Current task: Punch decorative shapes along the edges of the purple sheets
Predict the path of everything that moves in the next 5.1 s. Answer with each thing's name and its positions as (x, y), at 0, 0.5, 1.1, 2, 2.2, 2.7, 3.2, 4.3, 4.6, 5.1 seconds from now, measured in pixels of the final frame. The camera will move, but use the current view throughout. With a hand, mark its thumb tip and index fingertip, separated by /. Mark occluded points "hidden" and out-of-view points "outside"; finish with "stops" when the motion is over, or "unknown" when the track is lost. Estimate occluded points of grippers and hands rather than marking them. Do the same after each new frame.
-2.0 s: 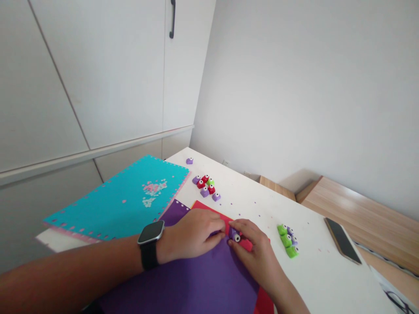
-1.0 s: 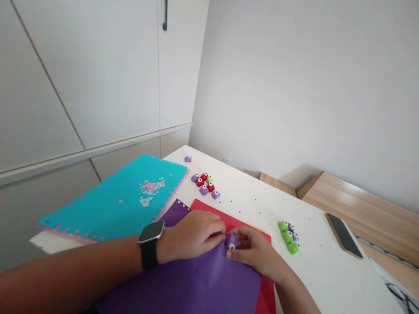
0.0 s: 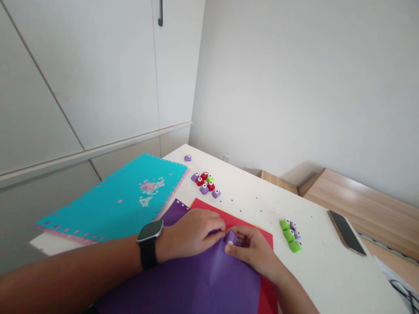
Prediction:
purple craft punch: (230, 237) (247, 217) (237, 190) (234, 192) stops
green craft punch: (285, 224) (285, 224) (285, 224) (285, 224) (285, 224) (286, 225) (245, 225) (232, 231) (232, 232) (230, 236)
left hand: (223, 234)/(222, 238) (222, 234)/(221, 237) (220, 234)/(219, 237) (223, 244)/(228, 238) (223, 240)/(227, 241) (222, 233)/(227, 235) (225, 234)/(226, 235) stops
right hand: (226, 251)/(226, 243) (247, 218)/(245, 211) (234, 190)/(238, 187) (296, 211)/(293, 208) (288, 221)/(286, 215) (282, 225)/(286, 222) (247, 228)/(245, 219) (241, 235)/(231, 225) (240, 236)/(229, 225) (233, 241)/(229, 230)

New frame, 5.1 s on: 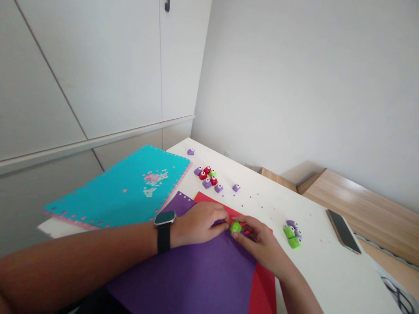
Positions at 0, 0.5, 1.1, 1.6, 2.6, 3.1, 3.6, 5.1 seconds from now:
green craft punch: (236, 229) (236, 230) (235, 229) (236, 228) (264, 205) (245, 196) (241, 194) (241, 194)
green craft punch: (289, 231) (289, 231) (289, 231) (289, 231) (289, 231) (289, 231) (289, 231) (243, 225)
right hand: (235, 234)/(232, 223) (233, 239)/(233, 233) (233, 240)/(232, 232) (232, 236)/(232, 233) (260, 206)/(258, 202) (241, 198)/(243, 193) (276, 190)/(274, 187) (247, 231)/(242, 225)

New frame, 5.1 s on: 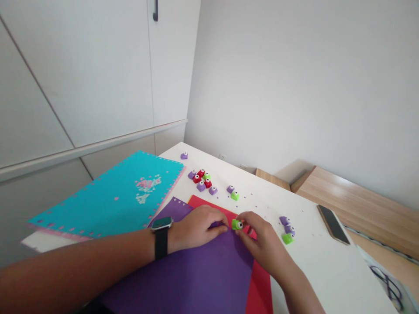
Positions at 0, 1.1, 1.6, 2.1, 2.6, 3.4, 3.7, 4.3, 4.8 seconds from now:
green craft punch: (237, 225) (238, 226) (239, 226) (239, 227) (258, 217) (256, 217) (250, 220) (248, 225) (248, 226)
purple paper sheet: (185, 266) (186, 268) (186, 269) (186, 266) (195, 256) (205, 251) (203, 259) (199, 265) (200, 266)
left hand: (227, 230)/(227, 230) (226, 229)/(227, 231) (227, 229)/(227, 232) (228, 229)/(227, 231) (229, 226)/(226, 228) (234, 224)/(231, 226) (235, 224)/(234, 225) (236, 226)/(238, 226) (236, 224)/(238, 224)
right hand: (241, 230)/(236, 225) (243, 231)/(237, 226) (244, 232)/(236, 226) (243, 233)/(233, 228) (251, 221)/(252, 211) (255, 224)/(247, 212) (252, 225)/(244, 212) (253, 229)/(243, 216) (251, 229)/(241, 218)

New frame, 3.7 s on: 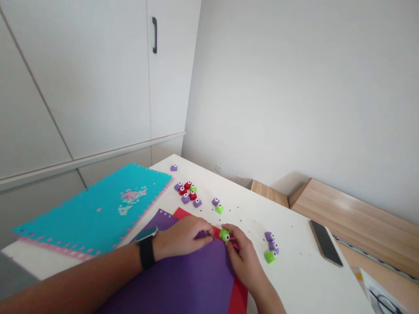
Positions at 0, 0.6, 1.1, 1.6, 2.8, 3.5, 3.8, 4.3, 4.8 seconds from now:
green craft punch: (225, 235) (224, 240) (222, 241) (221, 243) (221, 248) (219, 248) (221, 246) stops
purple paper sheet: (174, 277) (168, 283) (169, 284) (169, 284) (167, 284) (166, 283) (165, 281) (167, 276) (167, 276)
left hand: (213, 239)/(213, 241) (213, 242)/(215, 242) (213, 240)/(216, 240) (214, 242)/(215, 242) (213, 249)/(214, 247) (211, 255)/(210, 251) (214, 247)/(213, 246) stops
right hand: (230, 241)/(223, 227) (230, 246)/(220, 231) (227, 246)/(218, 233) (219, 248)/(219, 237) (216, 261)/(218, 254) (213, 261)/(216, 256) (216, 258)/(217, 252) (218, 256)/(219, 249) (216, 253)/(218, 250)

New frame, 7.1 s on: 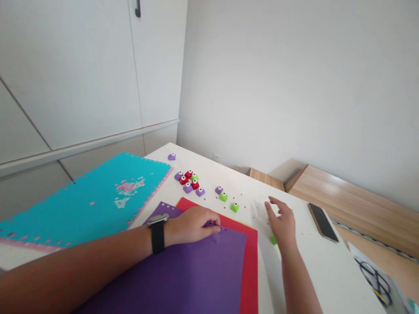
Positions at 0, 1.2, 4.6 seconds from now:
purple paper sheet: (173, 267) (177, 268) (183, 258)
right hand: (266, 205)/(267, 200) (244, 217)/(241, 211) unknown

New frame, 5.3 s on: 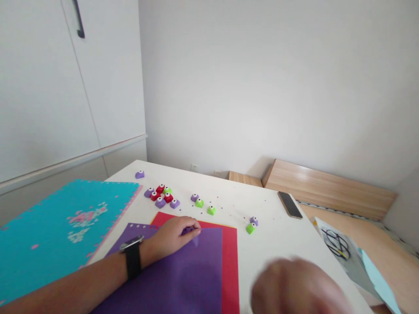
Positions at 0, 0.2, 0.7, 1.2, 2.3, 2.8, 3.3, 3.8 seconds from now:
purple craft punch: hidden (219, 223) (218, 210) (218, 212) (210, 223) stops
purple paper sheet: (167, 272) (167, 271) (168, 267) (170, 267) (151, 290) stops
right hand: (236, 291)/(220, 275) (217, 222)/(218, 216) (215, 215)/(215, 210) (218, 217)/(218, 209) (212, 227)/(208, 217) (212, 228)/(208, 218) (216, 225)/(213, 216) (214, 229)/(211, 219)

